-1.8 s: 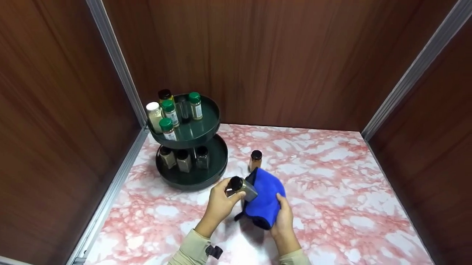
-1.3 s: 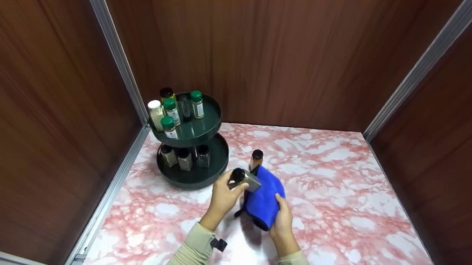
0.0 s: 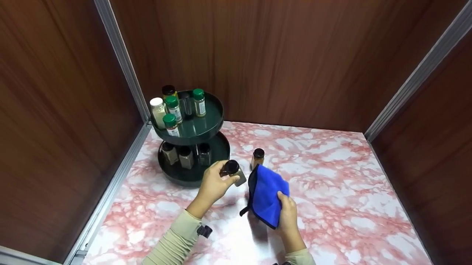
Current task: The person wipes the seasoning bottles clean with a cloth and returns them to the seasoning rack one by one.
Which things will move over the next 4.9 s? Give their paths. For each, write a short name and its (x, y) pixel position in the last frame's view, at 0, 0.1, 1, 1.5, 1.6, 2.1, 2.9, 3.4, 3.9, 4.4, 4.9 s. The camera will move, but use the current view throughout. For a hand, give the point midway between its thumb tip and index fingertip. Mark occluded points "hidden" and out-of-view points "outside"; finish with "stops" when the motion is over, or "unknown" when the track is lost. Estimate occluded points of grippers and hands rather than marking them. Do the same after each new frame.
black-capped bottle of gray-brown seasoning: (235, 172) (233, 172) (197, 162) (186, 162) (186, 162) (185, 166) stops
blue cloth with black edging: (267, 194) (268, 195) (270, 198) (270, 198) (271, 198) (273, 198) (275, 199) (275, 200) (277, 205) (280, 208) (279, 209)
left hand: (240, 168) (237, 167) (202, 157) (192, 159) (191, 158) (190, 162) (189, 165) (192, 160) (232, 161) (255, 155) (260, 154)
right hand: (280, 190) (280, 191) (282, 192) (283, 192) (283, 192) (285, 192) (288, 194) (288, 196) (291, 199) (294, 204) (293, 204)

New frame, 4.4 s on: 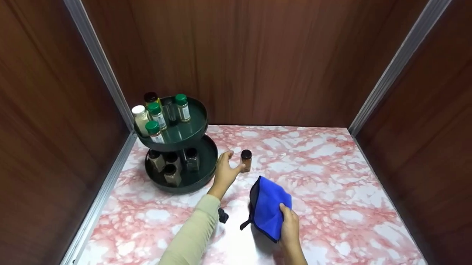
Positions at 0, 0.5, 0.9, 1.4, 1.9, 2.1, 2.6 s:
black-capped bottle of orange-brown seasoning: (246, 160) (246, 159) (245, 159) (245, 160) (242, 176) (242, 186) (242, 199)
blue cloth with black edging: (268, 207) (268, 208) (270, 208) (275, 204) (278, 201) (277, 200) (272, 200)
left hand: (242, 156) (248, 155) (251, 157) (250, 159) (248, 175) (247, 185) (248, 200)
right hand: (282, 202) (281, 202) (284, 203) (288, 199) (291, 196) (289, 195) (283, 194)

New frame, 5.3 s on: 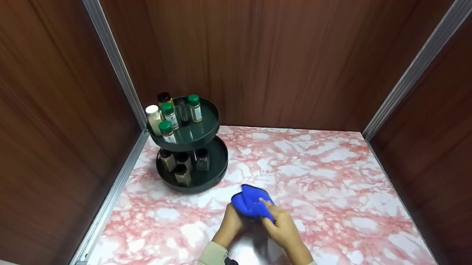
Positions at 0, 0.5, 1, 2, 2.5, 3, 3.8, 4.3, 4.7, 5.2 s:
blue cloth with black edging: (252, 202) (254, 197) (255, 205) (269, 212) (264, 210) (262, 205) (264, 208) (270, 213) (273, 212) (277, 210)
right hand: (262, 209) (250, 200) (262, 214) (275, 205) (271, 203) (271, 197) (270, 203) (279, 205) (283, 205) (287, 203)

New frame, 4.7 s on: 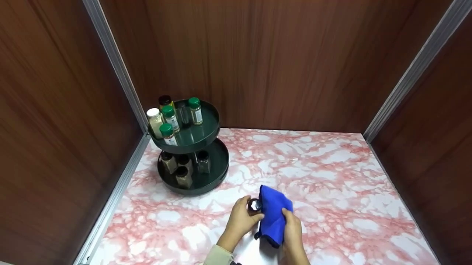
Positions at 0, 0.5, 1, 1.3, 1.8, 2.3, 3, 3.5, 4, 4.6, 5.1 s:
blue cloth with black edging: (274, 213) (278, 211) (272, 207) (265, 206) (268, 205) (269, 209) (270, 209) (267, 214) (272, 211) (275, 209) (270, 205)
right hand: (284, 206) (288, 205) (282, 201) (272, 200) (275, 198) (276, 201) (278, 203) (273, 208) (283, 204) (284, 202) (279, 199)

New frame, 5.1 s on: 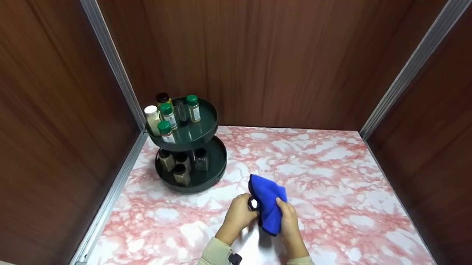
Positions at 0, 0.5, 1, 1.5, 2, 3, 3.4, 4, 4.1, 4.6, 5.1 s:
right hand: (277, 197) (277, 202) (272, 202) (271, 199) (273, 196) (284, 200) (286, 199) (270, 195) (268, 198) (270, 197) (273, 196)

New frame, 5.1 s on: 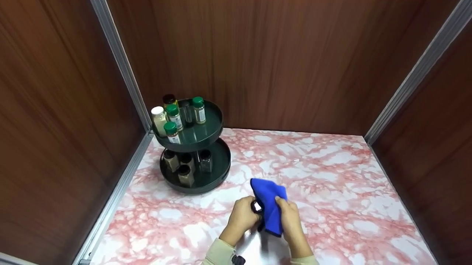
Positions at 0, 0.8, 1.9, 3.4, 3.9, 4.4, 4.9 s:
black-capped bottle of orange-brown seasoning: (257, 207) (257, 207) (256, 202) (252, 200) (252, 200) (249, 198) (244, 198)
left hand: (262, 209) (262, 207) (266, 199) (256, 195) (254, 195) (251, 192) (249, 191)
right hand: (277, 198) (272, 201) (278, 199) (278, 197) (284, 197) (278, 203) (285, 205)

